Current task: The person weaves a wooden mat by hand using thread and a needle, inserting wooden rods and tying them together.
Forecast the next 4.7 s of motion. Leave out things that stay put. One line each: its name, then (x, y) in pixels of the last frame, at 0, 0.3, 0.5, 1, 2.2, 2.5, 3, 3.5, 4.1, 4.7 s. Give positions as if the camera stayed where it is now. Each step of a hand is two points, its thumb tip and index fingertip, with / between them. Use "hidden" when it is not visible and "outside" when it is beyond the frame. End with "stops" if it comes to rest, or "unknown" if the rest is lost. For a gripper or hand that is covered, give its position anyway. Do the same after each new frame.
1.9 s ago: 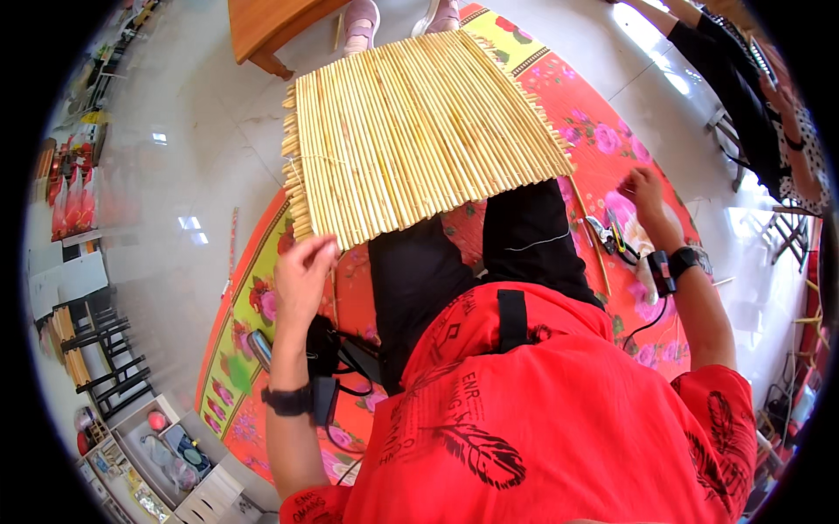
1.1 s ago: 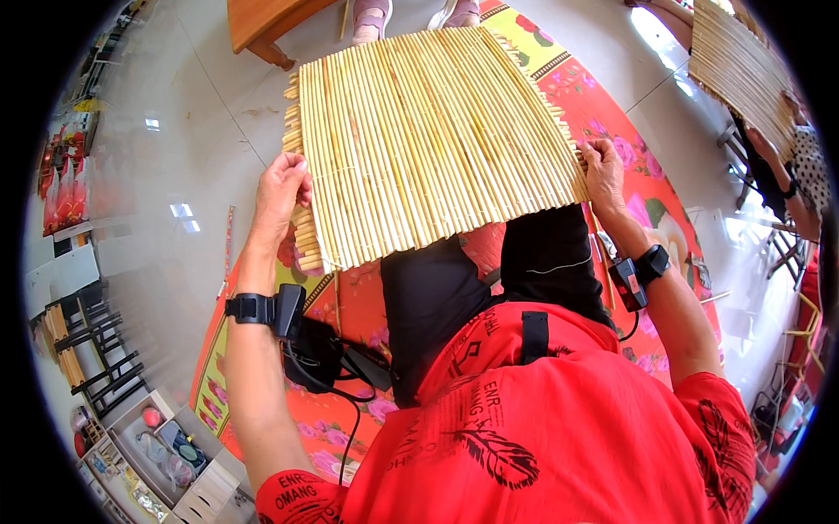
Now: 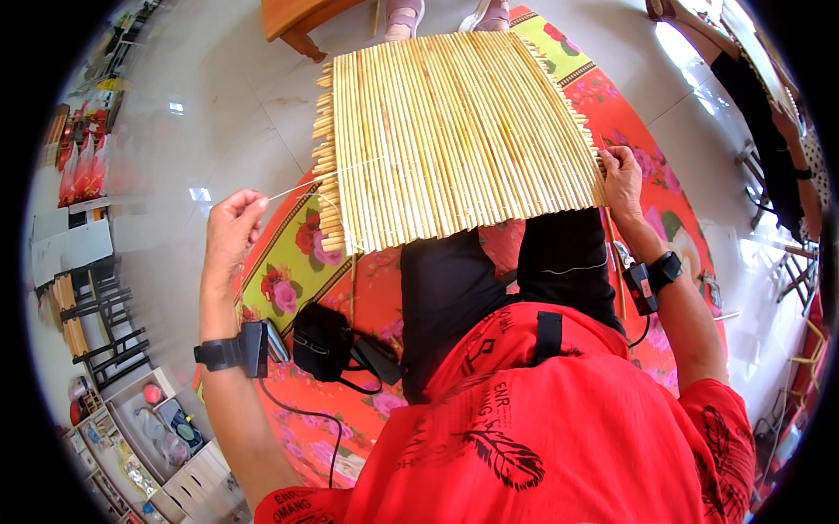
woven reed mat: (452, 131) (455, 134) (455, 134) (455, 134) (455, 134) (455, 134) (455, 134) (455, 134) (451, 130) (464, 163)
long white thread: (574, 270) (574, 270) (574, 270) (555, 226) (518, 287) (527, 288) (504, 278) (489, 289) (481, 301) (481, 301)
white stitching thread: (325, 176) (366, 163) stops
left hand: (264, 201)/(266, 209) (228, 253)/(231, 254) (293, 255)/(296, 248) (467, 274)/(475, 285) (331, 338)/(338, 341) (338, 335)/(344, 339) (330, 326)/(335, 324) (292, 275)/(291, 266) (321, 155)/(333, 158) (420, 261)/(419, 247)
right hand: (605, 150)/(606, 154) (629, 153)/(625, 155) (650, 188)/(644, 191) (691, 195)/(683, 198) (717, 273)/(713, 272) (740, 312)/(737, 307) (745, 332)/(745, 328) (642, 220)/(637, 223) (558, 217)/(555, 216) (593, 121)/(591, 121)

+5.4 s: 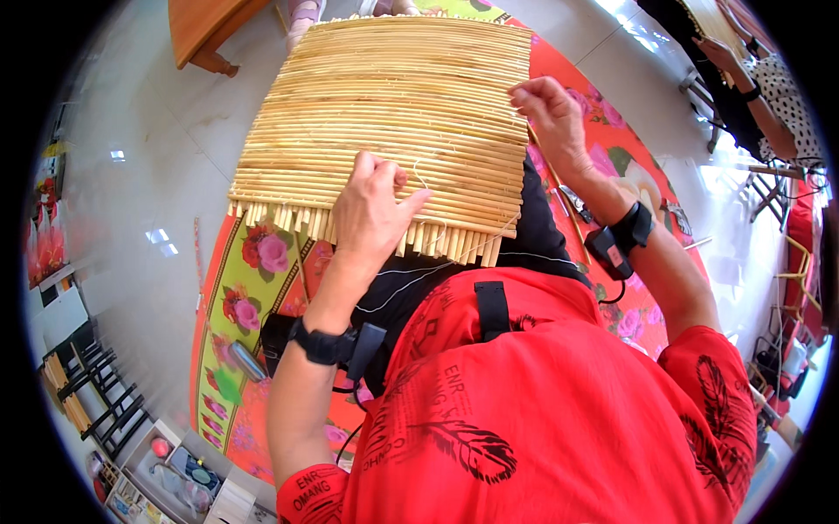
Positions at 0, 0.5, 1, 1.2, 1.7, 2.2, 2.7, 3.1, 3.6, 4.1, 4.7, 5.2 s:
white stitching thread: (417, 176) (408, 201) (423, 207) (427, 199) (439, 202) (438, 225) (424, 211) (421, 180) (414, 175) (395, 180) (391, 179) (402, 185)
left hand: (415, 189)/(395, 185) (410, 200)/(410, 206) (422, 246)/(425, 254) (422, 246)/(425, 254) (423, 214)/(426, 200) (457, 218)/(452, 207) (397, 184)/(405, 184) (434, 206)/(439, 208) (427, 192)/(421, 173) (419, 193)/(415, 192) (440, 194)/(421, 168) (479, 335)/(494, 282)
right hand: (518, 95)/(514, 94) (486, 132)/(484, 134) (445, 244)/(441, 236) (449, 250)/(447, 242) (475, 230)/(471, 227) (468, 192)/(467, 199) (483, 230)/(487, 227) (497, 154)/(496, 163) (463, 173)/(458, 185) (441, 193)/(440, 202) (448, 171)/(449, 185) (466, 149)/(461, 159)

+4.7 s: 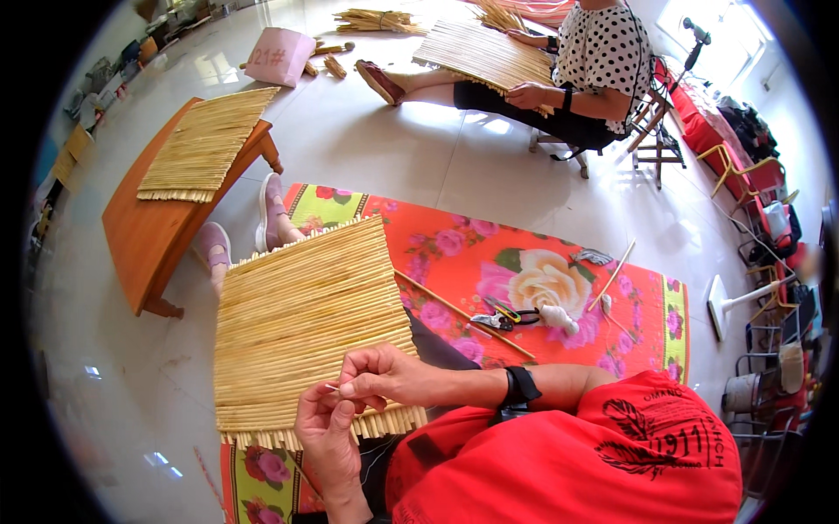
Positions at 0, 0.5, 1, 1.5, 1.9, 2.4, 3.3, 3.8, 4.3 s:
white stitching thread: (333, 386) (332, 397) (332, 407) (342, 410) (334, 399) (342, 398) (356, 395) (358, 395) (347, 389)
thin metal needle: hidden hidden (357, 404) (360, 413) (362, 407) (357, 400) (349, 388) (351, 388) hidden
left hand: (348, 401)/(332, 387) (396, 477)/(389, 445) (337, 419)/(340, 424) (343, 404)/(345, 407) (327, 404)/(330, 399) (368, 403)/(368, 392) (354, 398)/(354, 390) (358, 398)/(357, 390) (344, 397)/(343, 390)
right hand: (346, 385)/(353, 391) (354, 362)/(355, 369) (352, 389)/(358, 391) (354, 401)/(360, 399) (358, 394)/(364, 395) (355, 387)/(361, 389) (362, 385)/(367, 382) stops

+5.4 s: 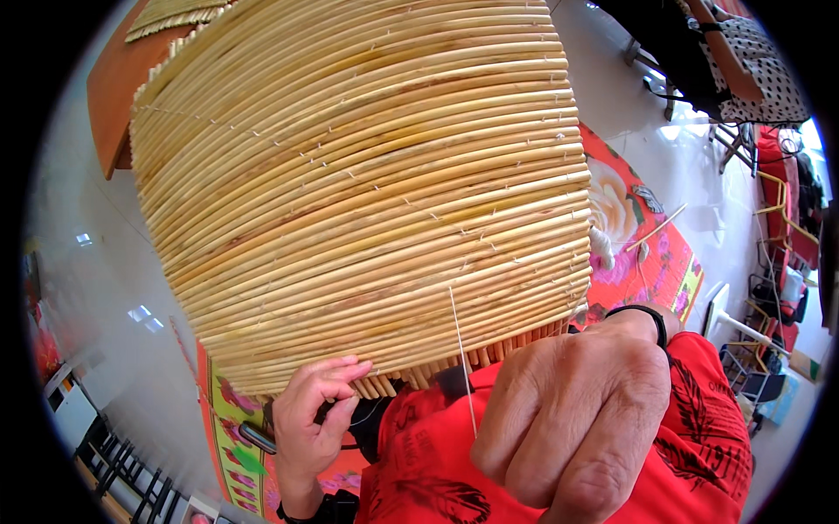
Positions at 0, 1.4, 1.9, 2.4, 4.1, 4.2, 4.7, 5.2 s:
woven reed mat: (367, 183) (334, 217) stops
white stitching thread: (463, 360) (366, 317) (379, 326) (379, 332) (396, 321) stops
left hand: (354, 393)/(348, 394) (370, 330)/(368, 318) (380, 335)/(378, 319) (381, 341)/(367, 328) (394, 327)/(392, 313) (394, 326)/(390, 312) (395, 330)/(389, 314) (399, 333)/(391, 317)
right hand: outside (367, 306)/(371, 311) (381, 312)/(385, 317) (388, 330)/(394, 331) (403, 313)/(421, 312) stops

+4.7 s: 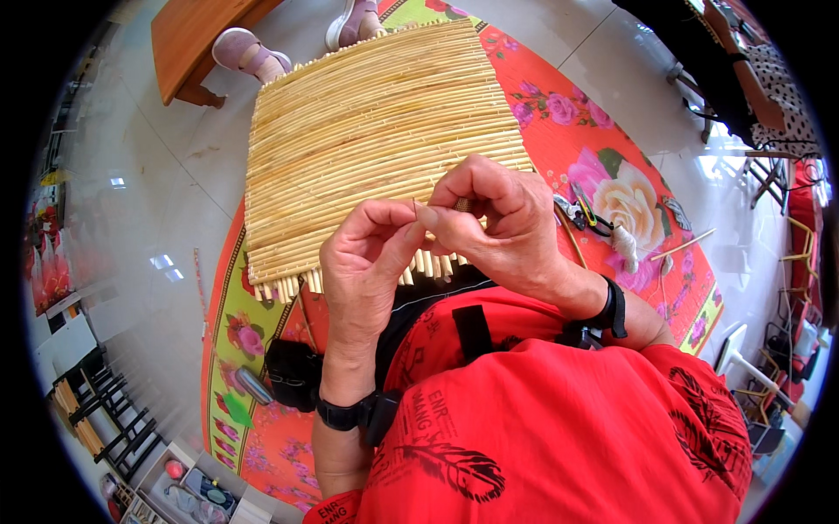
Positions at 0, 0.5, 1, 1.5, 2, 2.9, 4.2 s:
white stitching thread: (421, 221) (422, 221) (422, 221) (424, 222) (423, 221) (404, 215) (406, 230)
thin metal needle: (416, 206) (416, 206) (416, 206) (419, 208) (419, 207) (417, 219) (430, 240)
left hand: (418, 227)/(416, 213) (422, 228)/(417, 214) (418, 228)/(413, 214) (421, 229)/(418, 215) (426, 227)/(420, 214) (410, 221)/(407, 201) (377, 211)/(380, 201)

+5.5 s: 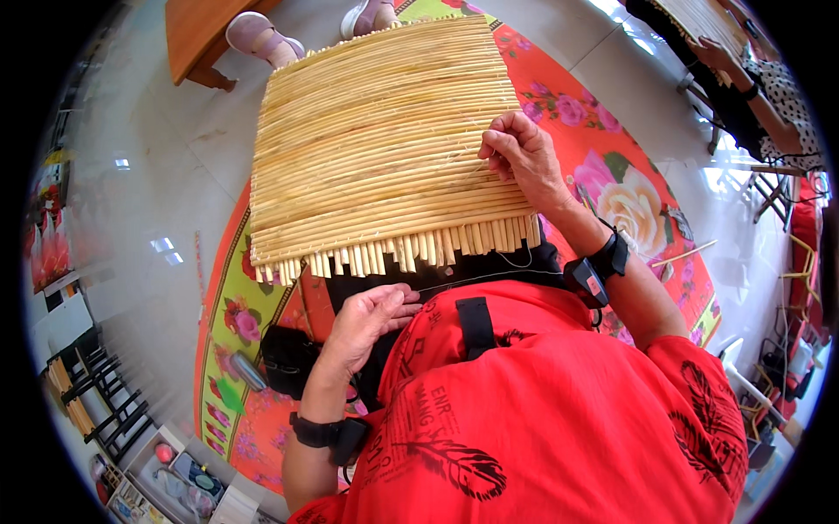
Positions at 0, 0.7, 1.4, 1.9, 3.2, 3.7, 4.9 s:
woven reed mat: (388, 144) (345, 129) (382, 133) (306, 148) (359, 146) (354, 153) hidden
white stitching thread: (469, 160) (441, 150) (450, 231) (456, 235) (437, 225) stops
left hand: (395, 290)/(408, 292) (351, 221)/(349, 202) (292, 253)/(285, 213) (294, 266)/(286, 227) (328, 261)/(303, 217) (327, 261)/(302, 220) unknown
right hand: (488, 132)/(489, 137) (468, 159)/(472, 163) (467, 261)/(481, 251) (477, 256)/(485, 252) (481, 258)/(484, 249) (469, 244)/(446, 221) (469, 237)/(444, 221)

